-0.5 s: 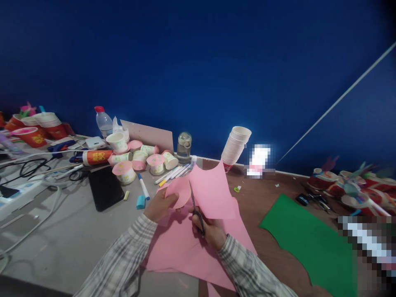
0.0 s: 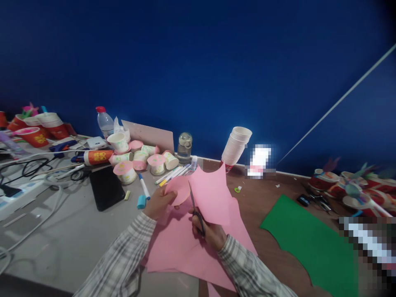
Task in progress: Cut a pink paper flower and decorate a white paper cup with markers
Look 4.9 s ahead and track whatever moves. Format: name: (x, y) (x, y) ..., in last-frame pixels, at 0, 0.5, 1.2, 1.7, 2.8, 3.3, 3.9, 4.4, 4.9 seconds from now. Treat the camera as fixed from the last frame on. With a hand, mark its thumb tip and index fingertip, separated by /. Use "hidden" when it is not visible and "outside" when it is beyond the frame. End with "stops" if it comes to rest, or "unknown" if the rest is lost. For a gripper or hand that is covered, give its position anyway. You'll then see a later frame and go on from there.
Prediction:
black-handled scissors: (195, 210) (195, 211) (195, 211) (195, 211) (204, 234) (207, 235) (203, 217) (200, 212) (201, 211)
round pink paper cutout: (178, 191) (178, 190) (177, 191) (177, 190) (169, 184) (174, 182) (173, 189) (175, 189) (177, 193)
scalloped pink paper sheet: (210, 195) (208, 195) (207, 195) (206, 196) (185, 214) (185, 212) (202, 203) (205, 187) (210, 190)
left hand: (179, 192)/(180, 191) (179, 192)/(179, 194) (178, 192)/(179, 194) (176, 191)/(177, 194) (176, 192)/(176, 191) (174, 191)/(175, 191) (174, 191)/(174, 196) (175, 190)/(176, 192) (178, 194)/(179, 195)
right hand: (194, 216)/(190, 212) (194, 216)/(189, 211) (193, 217)/(189, 211) (192, 217)/(190, 213) (192, 220)/(190, 223) (192, 229)/(191, 231) (210, 228)/(199, 227) (204, 221)/(194, 217) (203, 220)/(194, 215)

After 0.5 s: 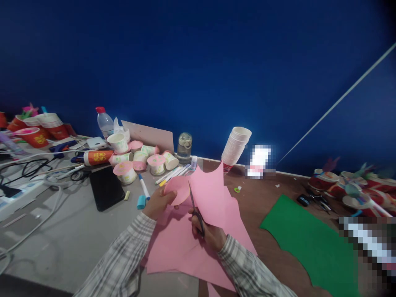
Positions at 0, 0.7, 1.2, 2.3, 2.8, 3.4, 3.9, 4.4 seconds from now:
black-handled scissors: (195, 211) (195, 211) (195, 212) (204, 234) (207, 235) (203, 217) (200, 212) (201, 211)
round pink paper cutout: (178, 191) (177, 191) (176, 190) (169, 184) (174, 182) (173, 190) (175, 189) (177, 194)
scalloped pink paper sheet: (208, 196) (207, 196) (206, 196) (185, 214) (185, 212) (201, 203) (205, 187) (210, 190)
right hand: (194, 217)/(189, 211) (193, 217)/(189, 211) (192, 217)/(190, 213) (192, 220)/(190, 223) (192, 229)/(191, 231) (210, 228)/(199, 227) (204, 222)/(194, 217) (203, 220)/(194, 216)

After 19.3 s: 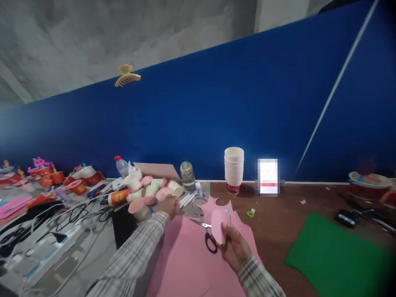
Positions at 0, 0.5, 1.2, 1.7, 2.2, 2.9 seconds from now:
round pink paper cutout: (220, 226) (219, 227) (219, 227) (221, 227) (212, 240) (214, 229)
bunch of white markers with yellow and teal caps: (228, 216) (227, 215) (226, 216) (226, 247) (224, 216) (186, 209)
pair of white markers, blue and black caps: (185, 199) (183, 200) (114, 218) (103, 248) (105, 242) (105, 242)
left hand: (182, 205)/(181, 204) (180, 205)/(179, 200) (114, 223)/(124, 220) (99, 252)/(90, 232) (213, 238)/(216, 238) (181, 220)/(183, 217)
right hand: (224, 223)/(220, 220) (222, 225)/(220, 221) (222, 226)/(219, 221) (223, 228)/(222, 221) (217, 235)/(214, 233) (219, 227)/(216, 221)

